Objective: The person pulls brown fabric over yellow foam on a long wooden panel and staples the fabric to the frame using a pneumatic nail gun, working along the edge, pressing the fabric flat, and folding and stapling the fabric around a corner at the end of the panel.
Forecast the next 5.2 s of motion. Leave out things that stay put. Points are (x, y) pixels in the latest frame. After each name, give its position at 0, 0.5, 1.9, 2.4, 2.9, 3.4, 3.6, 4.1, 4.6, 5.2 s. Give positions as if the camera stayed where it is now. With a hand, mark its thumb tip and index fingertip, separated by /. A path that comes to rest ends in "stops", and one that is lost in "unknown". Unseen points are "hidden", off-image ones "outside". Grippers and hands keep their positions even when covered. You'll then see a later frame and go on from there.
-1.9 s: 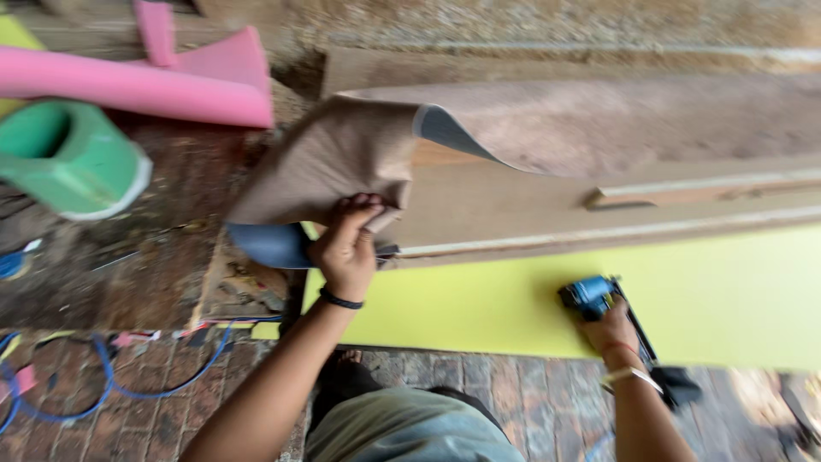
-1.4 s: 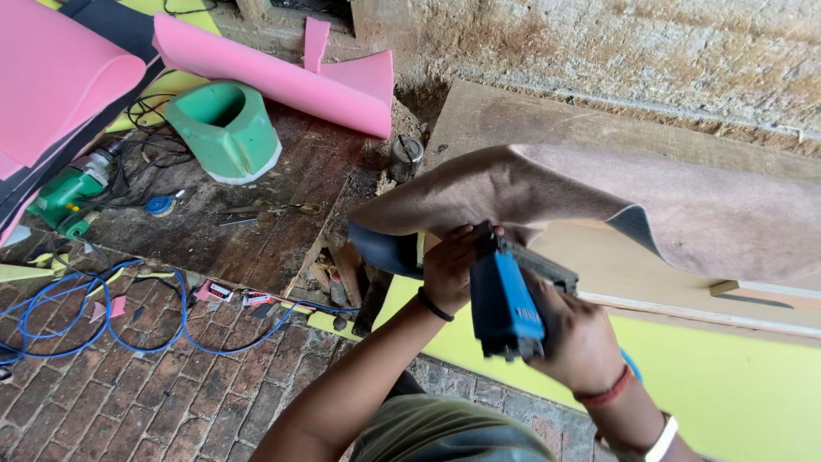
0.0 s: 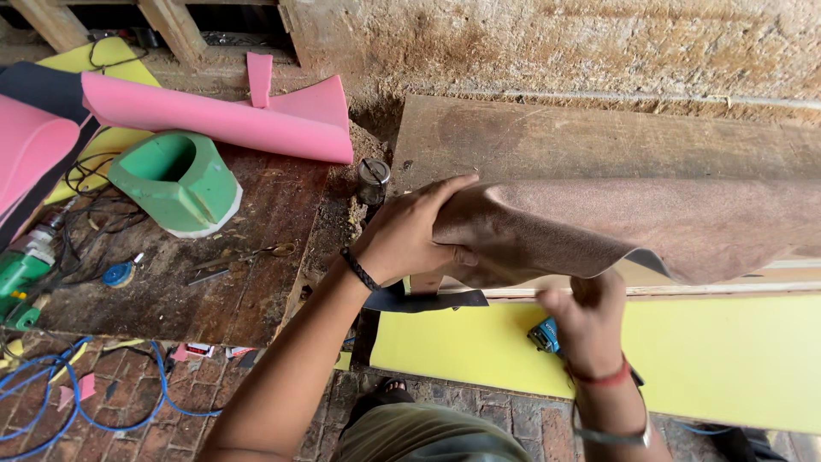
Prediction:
blue pneumatic staple gun: (549, 338) (549, 338) (549, 338) (567, 337) (512, 338) (476, 308) (493, 305) (584, 349) (595, 345) (595, 345)
brown upholstery fabric: (590, 228) (568, 208) (547, 193) (535, 206) (540, 196) (553, 215) (558, 214) (589, 213) (606, 210) (579, 189)
left hand: (475, 262)/(476, 172) (470, 234)/(486, 154) (478, 235)/(476, 246) (460, 229)/(470, 231) (455, 222)/(465, 228) (466, 255)/(480, 255) (470, 247)/(483, 245) (467, 240)/(471, 252) (484, 148)/(476, 144) (534, 176)/(542, 130)
right hand: (545, 275)/(555, 242) (521, 266)/(513, 260) (486, 232)/(491, 236) (536, 364)/(571, 325) (507, 361)/(516, 308) (461, 347)/(488, 285) (471, 340)/(503, 286) (561, 363)/(582, 330) (546, 221)/(513, 213) (513, 221)/(505, 203)

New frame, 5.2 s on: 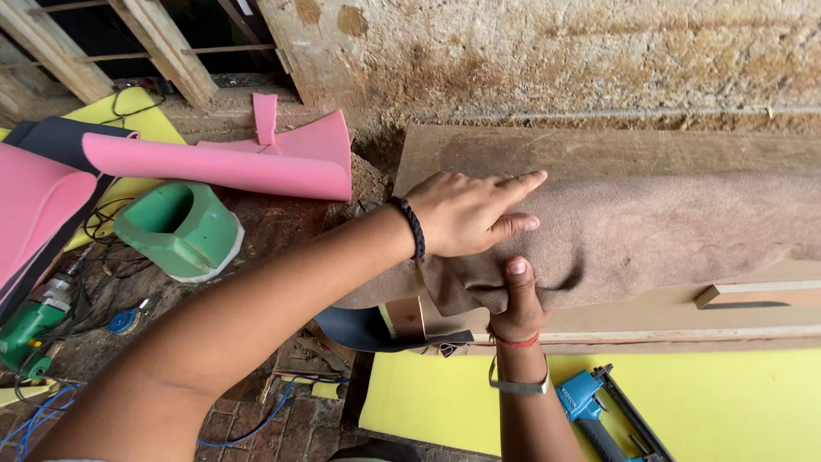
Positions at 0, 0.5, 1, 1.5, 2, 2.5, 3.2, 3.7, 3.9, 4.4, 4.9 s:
blue pneumatic staple gun: (608, 413) (608, 413) (608, 413) (608, 413) (585, 385) (539, 378) (491, 367) (553, 370) (601, 389) outside outside
brown upholstery fabric: (590, 237) (589, 263) (569, 239) (584, 252) (602, 276) (623, 268) (622, 252) (631, 250) (641, 254) (677, 269) (675, 289)
left hand: (533, 229)/(544, 173) (494, 211)/(501, 208) (481, 298)/(474, 291) (466, 278)/(469, 292) (490, 300)/(492, 318) (506, 298)/(513, 304) (501, 296)/(509, 292) (501, 288)/(492, 313) (493, 291)/(480, 317) (445, 312)/(434, 319) (577, 242)/(593, 241)
right hand: (518, 269)/(510, 247) (515, 288)/(528, 267) (506, 265)/(509, 249) (510, 318)/(512, 325) (579, 413)/(607, 389) (513, 383)/(528, 397) (489, 384)/(516, 340) (532, 381)/(551, 373) (590, 407)/(616, 386) (654, 316)/(618, 291) (698, 342)/(687, 288)

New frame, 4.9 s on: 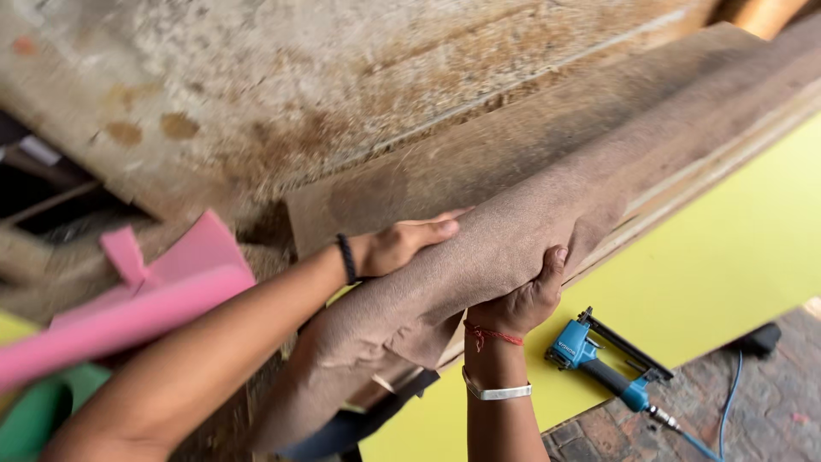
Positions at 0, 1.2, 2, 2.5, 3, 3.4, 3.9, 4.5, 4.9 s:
blue pneumatic staple gun: (603, 359) (603, 359) (603, 359) (603, 359) (603, 359) (593, 342) (619, 257) (572, 283) (564, 298)
brown upholstery fabric: (532, 225) (571, 220) (552, 190) (528, 173) (527, 162) (534, 155) (554, 143) (545, 152) (532, 165)
left hand: (450, 226)/(466, 219) (620, 184)/(637, 137) (588, 154)/(594, 108) (457, 248)/(480, 155) (444, 240)/(473, 152) (449, 239)/(479, 152) (453, 239)/(485, 153) (441, 226)/(485, 153) (457, 256)/(457, 177)
right hand: (564, 254)/(540, 219) (552, 261)/(523, 282) (493, 249)/(472, 270) (477, 231)/(454, 250) (516, 324)/(537, 297) (560, 354)/(574, 309) (542, 258)/(549, 255) (507, 280)/(511, 275) (501, 293)/(506, 285)

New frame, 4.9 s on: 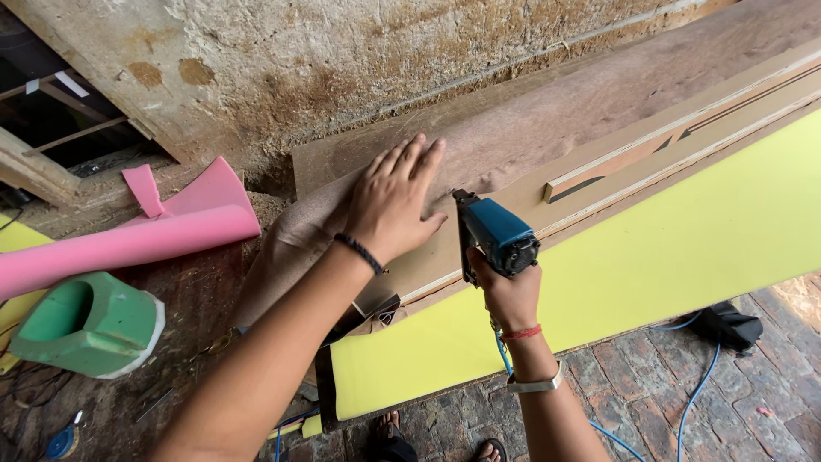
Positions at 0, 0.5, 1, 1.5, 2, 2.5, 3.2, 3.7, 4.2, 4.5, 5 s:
blue pneumatic staple gun: (493, 239) (492, 242) (477, 256) (428, 263) (450, 271) (493, 271) (569, 297) (650, 292) (740, 269) (810, 232) outside
brown upholstery fabric: (526, 139) (495, 146) (491, 166) (490, 155) (501, 149) (509, 148) (597, 141) stops
left hand: (436, 215)/(441, 138) (419, 230)/(426, 232) (421, 233)/(422, 244) (414, 230)/(415, 235) (418, 230)/(412, 244) (417, 230)/(407, 244) (446, 206)/(390, 202) (569, 109)/(524, 127) (765, 83)/(724, 28) (779, 51)/outside (778, 30)/outside
right hand: (473, 253)/(480, 247) (477, 257)/(487, 242) (460, 271)/(470, 267) (428, 283)/(442, 273) (442, 282)/(459, 280) (475, 279)/(483, 279) (544, 311)/(548, 305) (618, 311)/(626, 314) (705, 292)/(718, 292) (780, 268)/(782, 236) (809, 224)/(812, 184)

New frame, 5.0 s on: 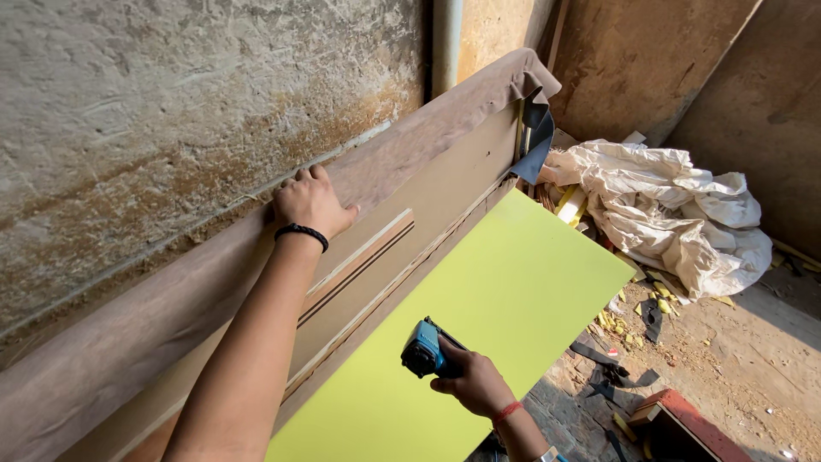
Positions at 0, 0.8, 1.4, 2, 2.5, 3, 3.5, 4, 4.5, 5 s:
blue pneumatic staple gun: (431, 352) (449, 323) (422, 328) (432, 319) (427, 309) (397, 314) (433, 330) (492, 356) (376, 315) outside
long wooden panel: (333, 276) (333, 276) (214, 375) (229, 363) (263, 355) (258, 341) (285, 363) (329, 394) (290, 379) (290, 379)
brown upholstery fabric: (314, 212) (314, 212) (166, 328) (175, 327) (229, 258) (230, 254) (249, 267) (302, 320) (230, 316) (230, 316)
left hand: (355, 210)/(311, 173) (341, 191)/(302, 170) (190, 246)/(166, 269) (168, 240)/(159, 271) (180, 221)/(174, 235) (193, 232)/(185, 242) (202, 253)/(189, 261) (286, 317)/(269, 306) outside outside
right hand: (436, 386)/(439, 334) (450, 340)/(441, 323) (386, 313)/(377, 302) (427, 341)/(439, 309) (416, 316)/(426, 326) (375, 321)/(411, 334) (419, 332)/(424, 341) (475, 371)/(480, 369) (392, 341)/(392, 330) outside

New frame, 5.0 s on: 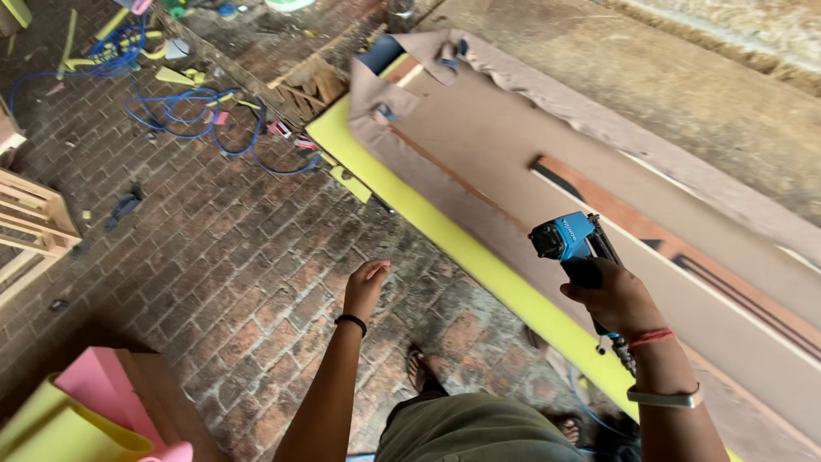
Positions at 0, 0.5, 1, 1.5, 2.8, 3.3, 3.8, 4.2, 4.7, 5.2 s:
blue pneumatic staple gun: (580, 257) (501, 178) (506, 148) (475, 205) stops
long wooden panel: (629, 237) (629, 237) (629, 237) (629, 237) (511, 241) (451, 168) stops
brown upholstery fabric: (635, 154) (635, 154) (635, 154) (635, 154) (516, 162) (497, 150) (483, 138) (475, 146) (485, 168) (477, 156)
left hand: (387, 266)/(389, 262) (356, 244)/(362, 241) (346, 179)/(352, 182) (322, 130)/(331, 133) (391, 146)/(403, 123) (399, 131)/(402, 126) (403, 134)/(403, 130) (392, 136)/(403, 136) (430, 145)/(446, 156) (421, 134)/(439, 138)
right hand: (566, 288)/(583, 278) (507, 227)/(526, 219) (505, 194)/(528, 192) (421, 191)/(449, 148) (409, 222)/(420, 216) (426, 193)/(427, 199) (422, 159)/(412, 170) (420, 147)/(414, 154) (427, 162)/(433, 160) (421, 159)/(424, 153)

